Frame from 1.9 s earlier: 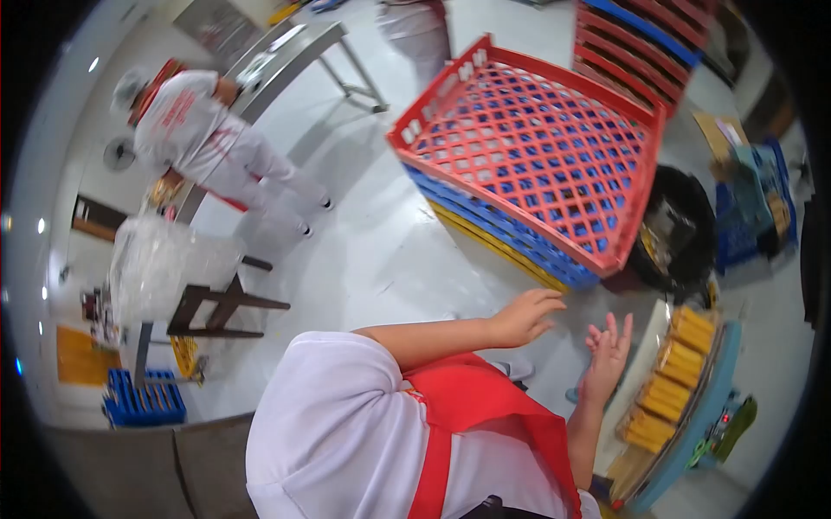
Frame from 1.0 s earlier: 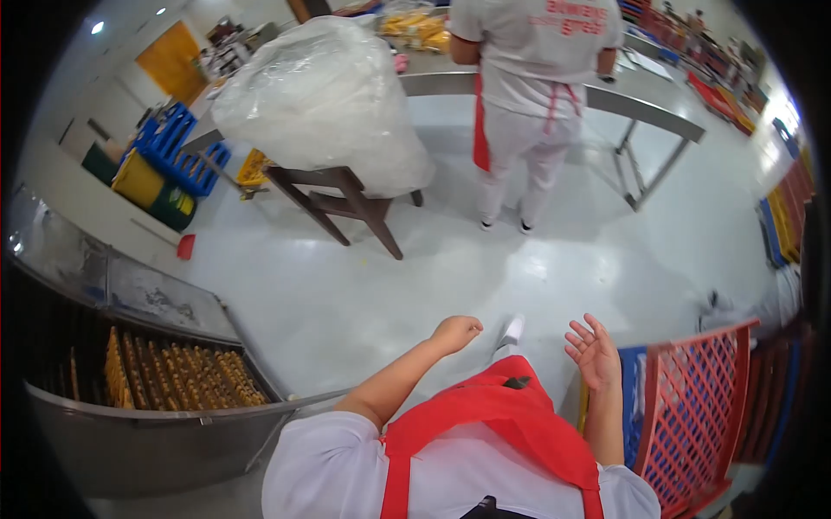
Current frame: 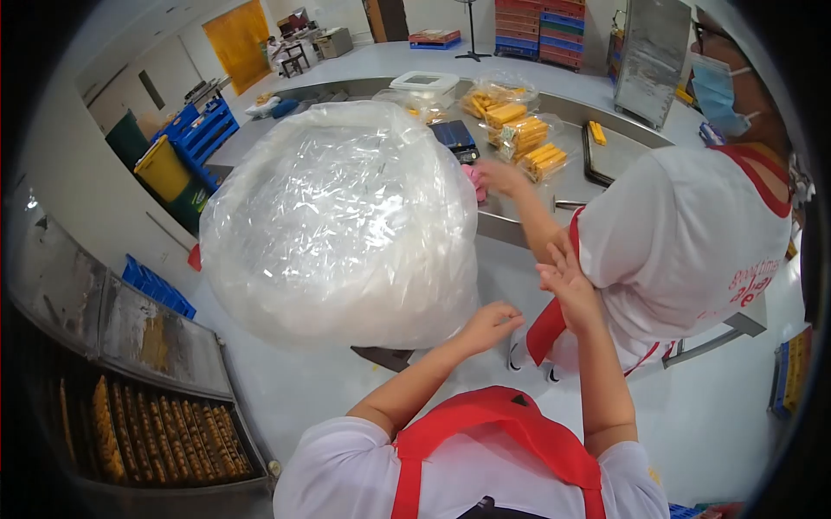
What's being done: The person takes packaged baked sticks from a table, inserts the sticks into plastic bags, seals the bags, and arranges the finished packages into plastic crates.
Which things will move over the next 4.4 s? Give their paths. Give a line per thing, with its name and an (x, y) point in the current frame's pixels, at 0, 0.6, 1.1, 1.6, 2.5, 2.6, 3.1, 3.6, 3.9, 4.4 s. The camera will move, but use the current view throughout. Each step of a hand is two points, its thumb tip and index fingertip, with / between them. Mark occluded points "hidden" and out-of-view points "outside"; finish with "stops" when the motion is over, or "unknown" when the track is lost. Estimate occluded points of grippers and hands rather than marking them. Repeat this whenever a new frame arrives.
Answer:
clear bag of baked sticks: (543, 160) (543, 160) (543, 160) (543, 160) (543, 160) (544, 159) (559, 155) (556, 143) (561, 140) (576, 139)
clear bag of baked sticks: (523, 135) (523, 135) (523, 135) (523, 135) (523, 135) (523, 135) (523, 135) (531, 141) (535, 144) (548, 142)
clear bag of baked sticks: (506, 114) (506, 114) (506, 114) (506, 114) (506, 114) (508, 115) (508, 119) (519, 121) (519, 125) (530, 120)
left hand: (519, 323)/(516, 320) (544, 299)/(545, 298) (539, 278)/(536, 282) (536, 188)/(540, 187) (490, 102)/(487, 115) (502, 106)/(504, 119) (511, 110)/(519, 126) (518, 109)/(529, 126) (517, 115)/(530, 133) (526, 107)/(540, 125)
right hand: (544, 274)/(561, 237) (560, 280)/(561, 242) (594, 301)/(586, 286) (593, 283)/(593, 254) (554, 155)/(559, 171) (548, 152)/(548, 165) (567, 151)/(558, 153) (568, 144)/(553, 138) (574, 143)/(557, 139) (592, 141)/(573, 134)

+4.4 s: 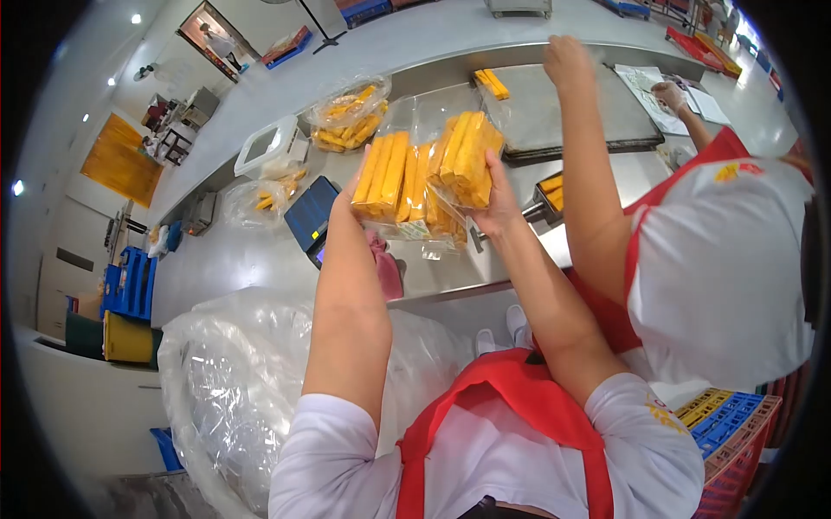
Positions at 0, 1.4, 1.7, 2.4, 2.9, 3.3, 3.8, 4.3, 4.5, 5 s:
clear bag of baked sticks: (466, 158) (568, 503) outside hidden hidden hidden hidden hidden hidden hidden
clear bag of baked sticks: (426, 189) (515, 518) outside hidden hidden hidden hidden hidden hidden hidden
clear bag of baked sticks: (382, 175) (472, 492) outside hidden hidden hidden outside stops
left hand: (370, 145)/(406, 152) (469, 476)/(503, 465) outside/(592, 508) unknown
right hand: (493, 151)/(459, 149) (586, 512)/(557, 497) outside unknown

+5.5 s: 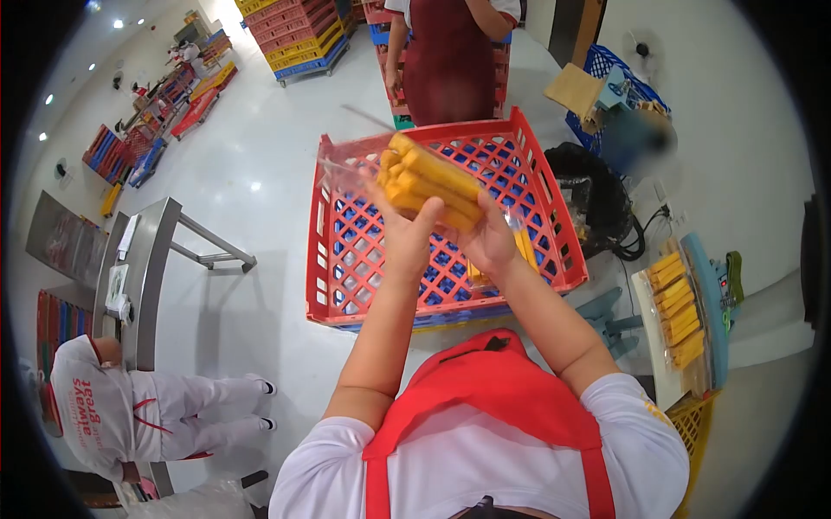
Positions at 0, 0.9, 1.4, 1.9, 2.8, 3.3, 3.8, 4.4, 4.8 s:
clear bag of baked sticks: (430, 183) (568, 229) (378, 247) (625, 177) (597, 169) (585, 170) (608, 203) (684, 267) (702, 297)
left hand: (438, 199)/(369, 168) (556, 234)/(527, 187) (345, 263)/(339, 218) (633, 191)/(609, 115) (611, 182)/(558, 112) (576, 165)/(551, 132) (609, 210)/(598, 165) (667, 234)/(669, 247) (708, 270)/(701, 270)
right hand: (487, 190)/(450, 179) (667, 223)/(644, 210) unknown

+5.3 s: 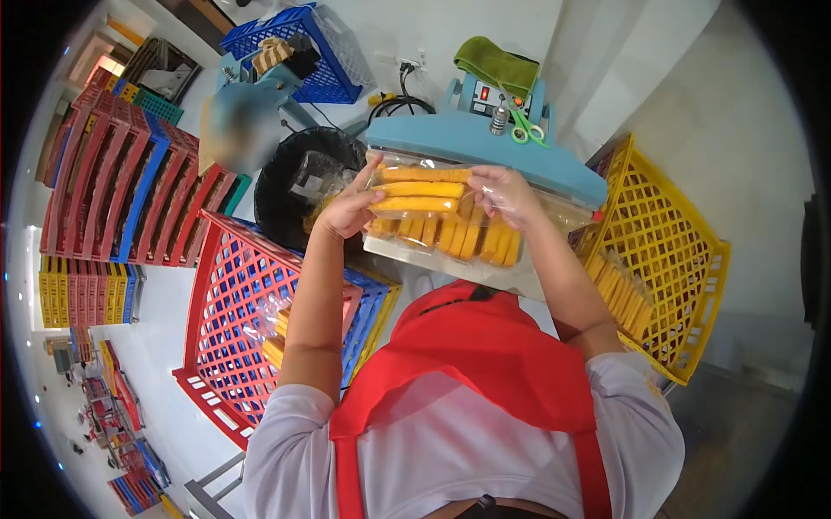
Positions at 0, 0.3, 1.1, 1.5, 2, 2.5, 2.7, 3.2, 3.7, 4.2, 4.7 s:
baked stick: (426, 174) (466, 177) (382, 150) (235, 185) (189, 252) (207, 212) (212, 211) (223, 203) (236, 197) (242, 207) (278, 171)
green-handled scissors: (522, 126) (522, 126) (522, 126) (522, 126) (522, 126) (536, 125) (453, 108) (265, 219) (277, 201) (514, 84) (518, 119)
left hand: (382, 194)/(386, 159) (378, 188)/(386, 160) (377, 151)/(381, 135) (229, 189)/(235, 172) (181, 260)/(183, 249) (197, 218)/(202, 204) (201, 215)/(206, 203) (215, 204)/(222, 193) (230, 195)/(235, 189) (233, 208)/(237, 197) (274, 182)/(264, 170)
right hand: (471, 180)/(466, 175) (513, 182)/(507, 177) (437, 162)/(431, 164) (520, 118)/(518, 103) (528, 122)/(526, 102) (545, 139)/(537, 116) (454, 120)/(455, 85) (285, 233)/(270, 202) (292, 216)/(281, 188) (506, 109)/(513, 83) (520, 130)/(527, 121)

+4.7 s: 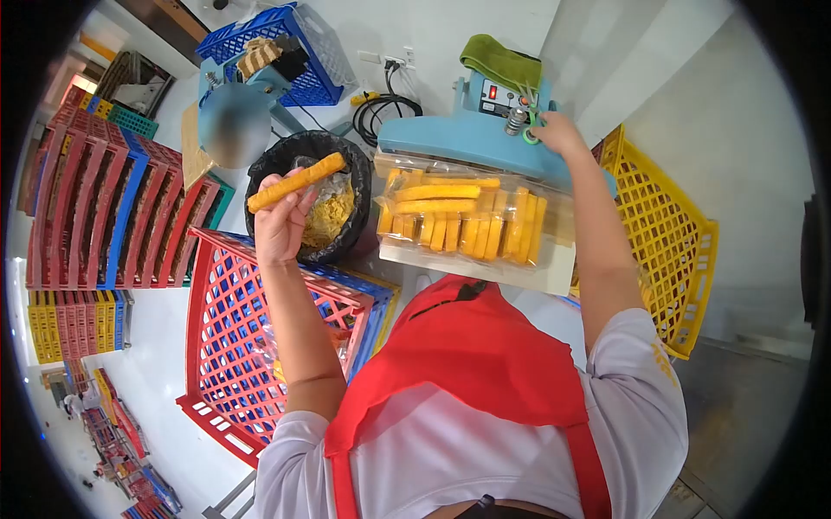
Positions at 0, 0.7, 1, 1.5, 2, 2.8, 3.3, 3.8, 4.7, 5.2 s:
clear bag of baked sticks: (440, 196) (438, 194) (440, 194) (440, 192) (442, 197) (357, 114) (350, 137) (339, 149) (269, 209) (312, 228)
baked stick: (296, 182) (586, 199) (537, 189) (512, 173) (445, 178) (333, 114) (348, 120) (356, 145) hidden hidden
left hand: (293, 195)/(279, 182) (368, 168)/(373, 162) (395, 174)/(403, 171) (405, 180)/(405, 172) (406, 173)/(416, 175) (330, 158)/(273, 91) (283, 143)/(315, 107) (278, 157)/(300, 124) (234, 231)/(249, 194) (306, 261)/(247, 222)
right hand: (534, 130)/(539, 120) (621, 202)/(623, 196) (570, 197)/(572, 193) (552, 177)/(551, 174) (516, 166)/(482, 184) (482, 225)/(458, 124) (416, 159)/(416, 118) (418, 187)/(399, 148) (331, 234)/(295, 207) (279, 193)/(281, 186)

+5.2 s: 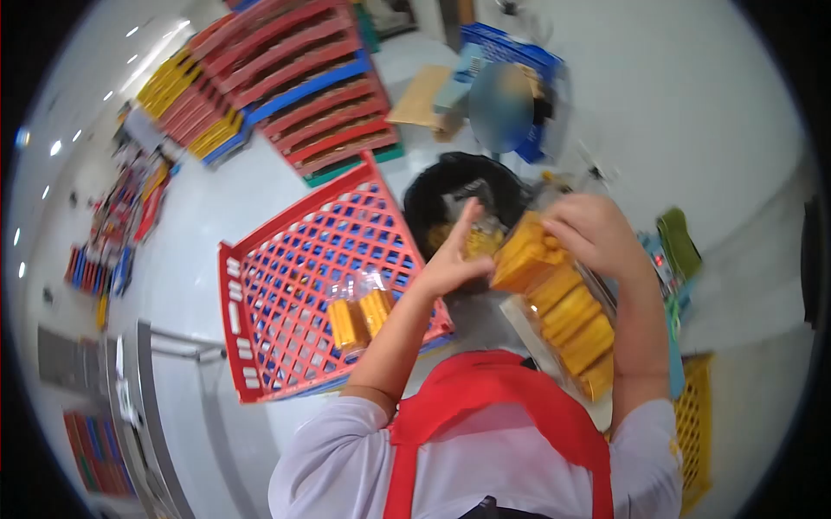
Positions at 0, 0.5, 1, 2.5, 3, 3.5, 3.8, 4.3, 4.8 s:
clear bag of baked sticks: (526, 252) (529, 241) (497, 208) (684, 387) (671, 424) (660, 421) (647, 430) (632, 443) (633, 446)
left hand: (492, 266)/(468, 200) (515, 204)/(540, 195) (468, 177)/(501, 177) (703, 367)/(704, 347) (684, 403)/(687, 393) (652, 417)/(657, 409) (647, 413)/(648, 414) (649, 416)/(649, 418) (648, 428)/(651, 428)
right hand: (553, 218)/(553, 214) (531, 216)/(535, 177) (486, 167)/(477, 170) (724, 377)/(722, 354) (694, 427)/(695, 405) (655, 436)/(668, 427) (651, 440)/(648, 437) (652, 437)/(653, 433) (657, 433)/(665, 432)

